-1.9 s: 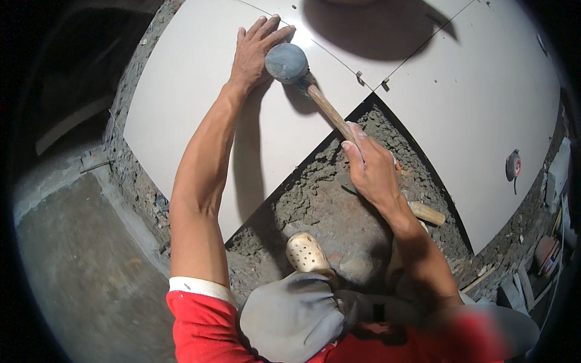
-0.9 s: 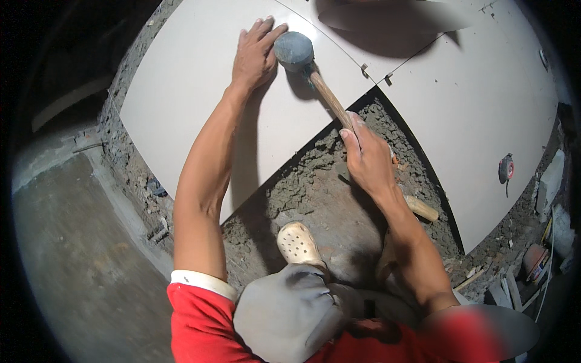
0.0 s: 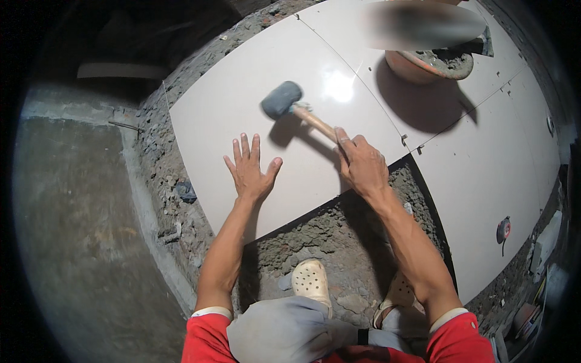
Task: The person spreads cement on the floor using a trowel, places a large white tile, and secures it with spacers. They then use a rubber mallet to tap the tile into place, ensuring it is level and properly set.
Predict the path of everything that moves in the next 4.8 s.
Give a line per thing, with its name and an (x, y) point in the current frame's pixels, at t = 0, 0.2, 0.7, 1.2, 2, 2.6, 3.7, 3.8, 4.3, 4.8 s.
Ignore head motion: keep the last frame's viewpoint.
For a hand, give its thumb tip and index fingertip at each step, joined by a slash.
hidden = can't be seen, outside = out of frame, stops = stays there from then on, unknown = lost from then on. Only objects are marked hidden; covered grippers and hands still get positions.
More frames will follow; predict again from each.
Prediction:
rubber mallet with wooden handle: (300, 112) (309, 106) (296, 112) (170, 168) (170, 164) (177, 169) (320, 143) (319, 148) (306, 164) (290, 189)
left hand: (279, 162)/(254, 136) (283, 160)/(257, 134) (255, 166)/(227, 152) (261, 169)/(234, 151) (261, 166)/(231, 149) (259, 167)/(235, 150) (311, 207)/(295, 184) (313, 214)/(301, 192) (247, 243)/(240, 235) (219, 253)/(215, 245)
right hand: (339, 151)/(339, 130) (342, 147)/(345, 129) (335, 146)/(336, 133) (188, 174)/(185, 170) (182, 172)/(185, 167) (222, 179)/(209, 164) (360, 170)/(358, 168) (355, 173)/(353, 173) (334, 184)/(334, 177) (318, 210)/(321, 196)

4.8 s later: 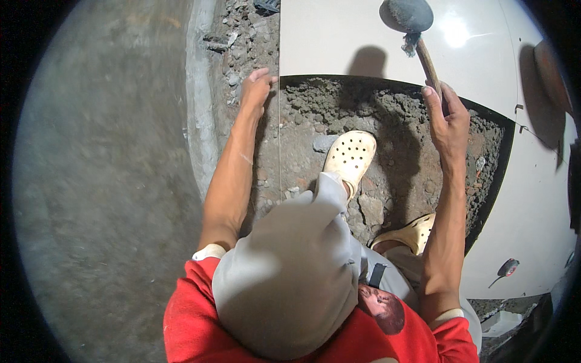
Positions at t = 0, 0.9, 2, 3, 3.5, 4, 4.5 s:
rubber mallet with wooden handle: (419, 46) (407, 166) (394, 188) stops
left hand: (267, 78)/(266, 70) (239, 301)/(248, 292) (131, 306)/(157, 291) (117, 302)/(136, 283) (110, 275)/(127, 264) (103, 265)/(116, 257) (132, 297)/(128, 261)
right hand: (427, 88)/(430, 81) (432, 208)/(433, 182) outside outside outside outside outside/(247, 354)

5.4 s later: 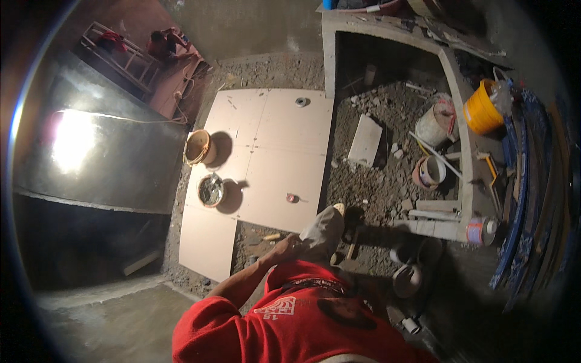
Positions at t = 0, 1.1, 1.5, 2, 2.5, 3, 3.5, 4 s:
left hand: (303, 247)/(301, 242) (321, 158)/(318, 151) (307, 108)/(305, 112) (268, 83)/(265, 86) (241, 59)/(243, 65) (208, 62)/(212, 66) (175, 74)/(182, 73) (158, 83)/(164, 86)
right hand: (373, 283)/(370, 282) (372, 103)/(373, 106) (305, 32)/(303, 37) (286, 20)/(289, 25) (270, 35)/(269, 36) (217, 41)/(221, 44) (171, 37)/(171, 38) outside

